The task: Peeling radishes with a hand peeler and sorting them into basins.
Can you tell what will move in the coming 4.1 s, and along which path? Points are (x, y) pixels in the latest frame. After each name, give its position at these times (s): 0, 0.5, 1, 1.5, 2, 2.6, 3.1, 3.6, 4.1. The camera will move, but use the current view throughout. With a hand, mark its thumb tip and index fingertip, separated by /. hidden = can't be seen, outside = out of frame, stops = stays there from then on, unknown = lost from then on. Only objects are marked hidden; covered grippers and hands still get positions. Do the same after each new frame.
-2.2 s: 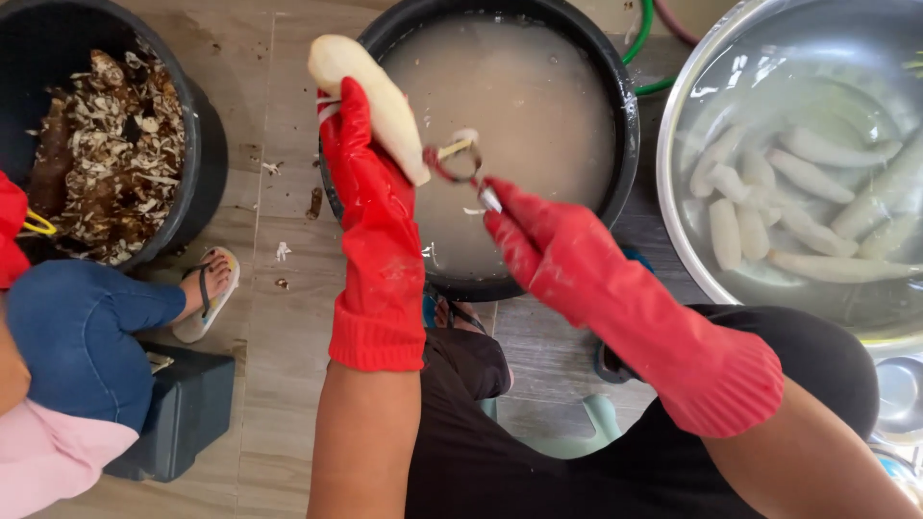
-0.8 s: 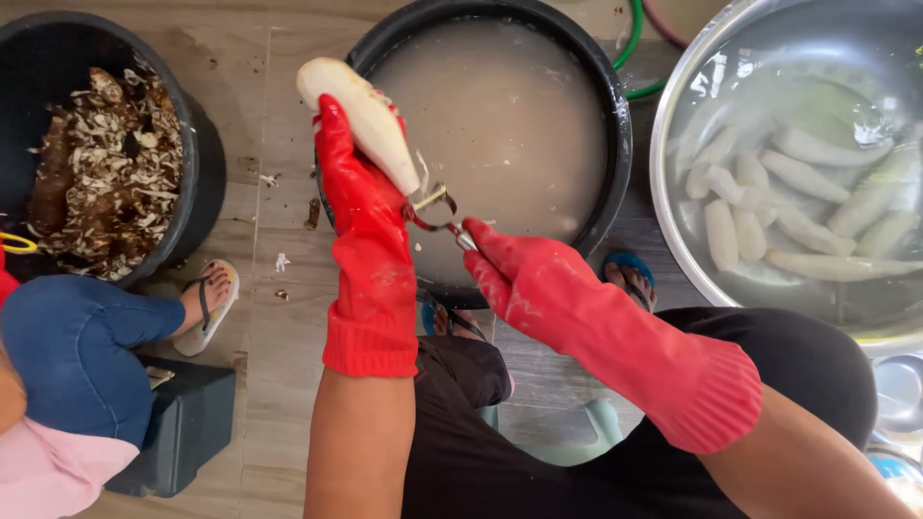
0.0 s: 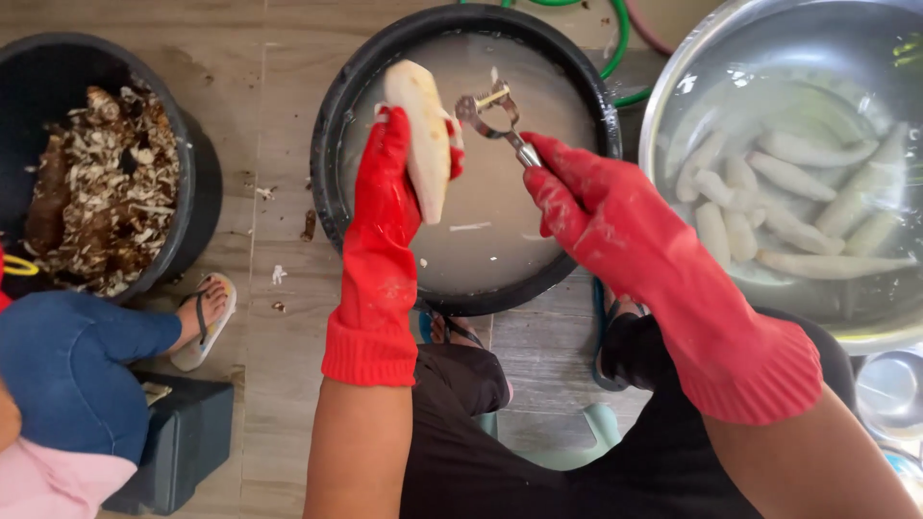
white peeled radish: (424, 137) (453, 145) (459, 140) (469, 131) (453, 124) (458, 125) (469, 142) (445, 129) (431, 124)
metal hand peeler: (506, 133) (507, 143) (511, 118) (526, 129) (498, 175) (511, 151) (514, 136) (489, 205) (493, 172)
left hand: (394, 114)/(436, 107) (442, 130)/(427, 92) (455, 141)/(443, 92) (495, 157)/(460, 95) (456, 142)/(435, 90) (449, 156)/(441, 89) (444, 154)/(458, 92) (437, 126)/(436, 121) (416, 121)/(410, 99)
right hand: (536, 177)/(526, 139) (539, 184)/(526, 148) (537, 165)/(531, 128) (546, 178)/(547, 146) (519, 203)/(516, 177) (533, 190)/(519, 170) (534, 174)/(525, 153) (528, 212)/(507, 205) (527, 191)/(515, 177)

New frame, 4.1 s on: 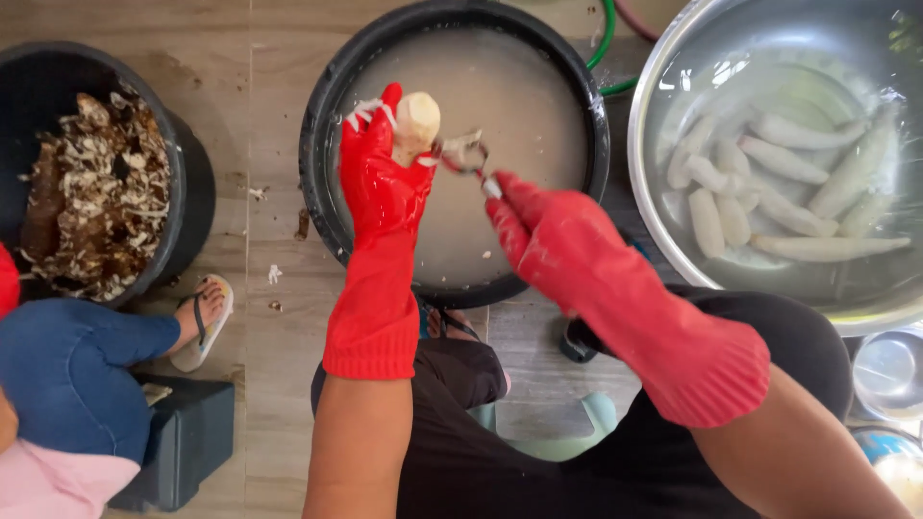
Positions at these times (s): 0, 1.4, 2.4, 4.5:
white peeled radish: (415, 124) (393, 142) (421, 146) (404, 139)
metal hand peeler: (476, 169) (434, 164) (449, 125) (442, 170)
left hand: (401, 122)/(394, 100) (370, 120)/(361, 82) (400, 117)/(397, 87) (388, 124)/(443, 190)
right hand: (510, 185)/(499, 173) (475, 185)/(462, 167) (470, 174)/(473, 129) (469, 213)/(466, 178)

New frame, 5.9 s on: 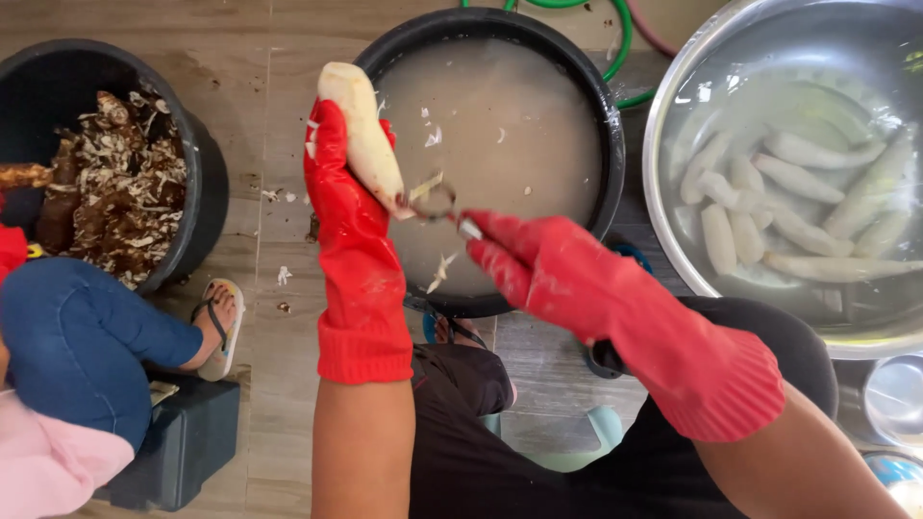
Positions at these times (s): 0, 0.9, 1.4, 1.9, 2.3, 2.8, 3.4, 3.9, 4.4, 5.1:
white peeled radish: (366, 137) (392, 131) (434, 152) (409, 146) (402, 133) (433, 150) (415, 145) (391, 141) (387, 144) (371, 137)
metal hand peeler: (447, 213) (443, 193) (478, 125) (473, 162) (454, 210) (473, 135) (447, 163) (449, 179) (456, 185) (455, 217)
left hand: (324, 112)/(338, 93) (366, 120)/(358, 101) (389, 112)/(418, 83) (444, 216)/(412, 184) (472, 108)/(458, 134) (383, 131)/(400, 114) (376, 131)/(389, 100) (372, 157)/(371, 131) (436, 197)/(404, 232) (320, 111)/(357, 95)
right hand: (478, 248)/(468, 214) (470, 242)/(464, 197) (490, 169)/(485, 142) (497, 212)/(488, 178) (480, 242)/(478, 217) (482, 189)/(488, 165) (473, 208)/(469, 167) (477, 230)/(471, 183) (487, 230)/(484, 185) (500, 266)/(478, 220)

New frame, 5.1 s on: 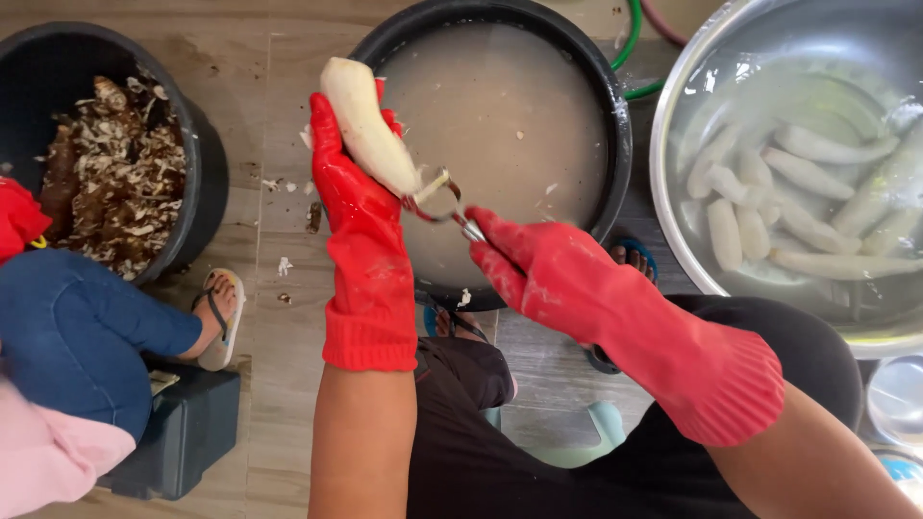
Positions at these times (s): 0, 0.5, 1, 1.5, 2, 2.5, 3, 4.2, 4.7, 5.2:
white peeled radish: (368, 130) (438, 145) (433, 140) (450, 138) (460, 125) (452, 127) (450, 139) (441, 134) (410, 123) (454, 154)
metal hand peeler: (453, 213) (505, 123) (499, 138) (536, 100) (527, 113) (506, 132) (513, 149) (508, 146) (491, 186) (493, 138)
left hand: (315, 103)/(354, 87) (425, 128)/(440, 117) (428, 117)/(445, 111) (452, 126)/(446, 82) (482, 161)/(456, 77) (458, 157)/(448, 77) (445, 140)/(447, 87) (425, 151)/(424, 115) (421, 129)/(409, 86) (460, 146)/(451, 105)
right hand: (498, 263)/(477, 216) (524, 165)/(512, 144) (515, 187)/(510, 167) (551, 142)/(542, 126) (540, 160)/(535, 144) (526, 177)/(517, 156) (536, 186)/(530, 161) (541, 168)/(524, 157) (532, 177)/(508, 186) (517, 158)/(501, 147)

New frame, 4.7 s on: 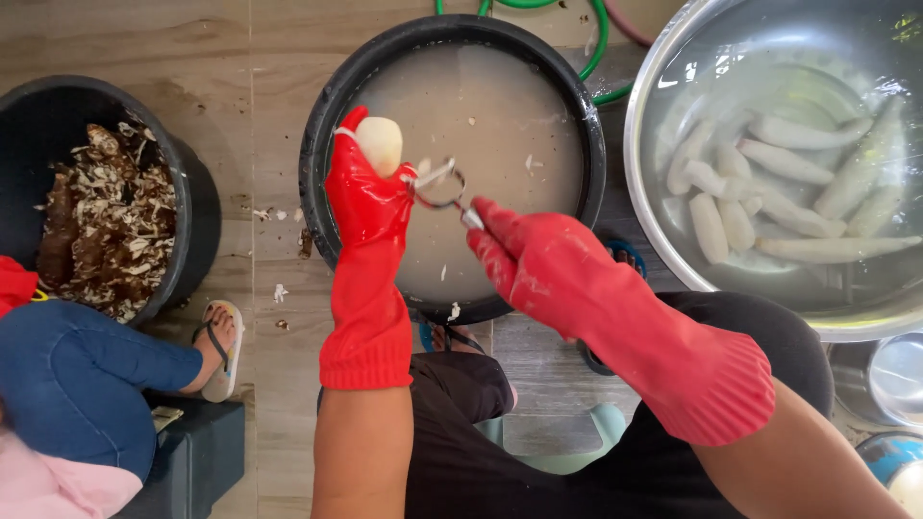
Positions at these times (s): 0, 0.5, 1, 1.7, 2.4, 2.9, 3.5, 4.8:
white peeled radish: (379, 146) (423, 173) (382, 159) (381, 151) (400, 166) (412, 171) (413, 189) (424, 178)
metal hand peeler: (456, 202) (452, 157) (436, 199) (434, 231) (440, 181) (443, 137) (435, 184) (468, 146)
left hand: (390, 150)/(374, 110) (427, 164)/(416, 125) (351, 133)/(348, 104) (351, 134)/(376, 121) (364, 135)/(379, 112) (381, 131)/(383, 117) (370, 148)/(382, 139) (371, 143)/(401, 119)
right hand: (492, 191)/(474, 200) (474, 174)/(464, 163) (478, 199)/(460, 194) (471, 249)/(463, 211) (481, 194)/(462, 190) (461, 184)/(462, 152) (460, 228)/(459, 191) (471, 185)/(475, 167)

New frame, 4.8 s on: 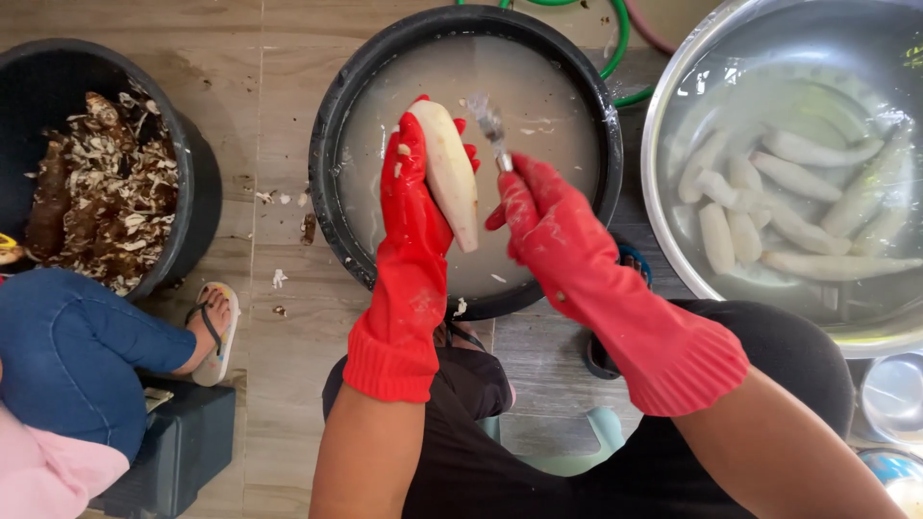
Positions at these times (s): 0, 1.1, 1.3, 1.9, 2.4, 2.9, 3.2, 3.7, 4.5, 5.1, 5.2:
white peeled radish: (447, 170) (374, 150) (359, 151) (369, 152) (360, 148) (385, 145) (435, 159) (389, 147) (422, 163) stops
metal hand peeler: (496, 140) (445, 214) (455, 216) (461, 199) (453, 223) (465, 222) (467, 153) (486, 166) (486, 146) (470, 157) (469, 157)
left hand: (397, 130)/(426, 109) (310, 132)/(352, 106) (300, 127)/(325, 116) (305, 113)/(343, 102) (299, 114)/(338, 102) (330, 107)/(366, 96) (387, 114)/(425, 98) (322, 113)/(371, 99) (360, 129)/(410, 97) (386, 126)/(428, 95) (389, 118)/(432, 90)
right hand: (498, 180)/(500, 163) (487, 244)/(478, 212) (490, 225)/(479, 208) (491, 216)/(481, 195) (488, 255)/(473, 214) (504, 258)/(484, 214) (493, 205)/(485, 159) (518, 200)/(503, 175) (507, 200)/(511, 156) (497, 210)/(494, 160) (496, 210)/(491, 157)

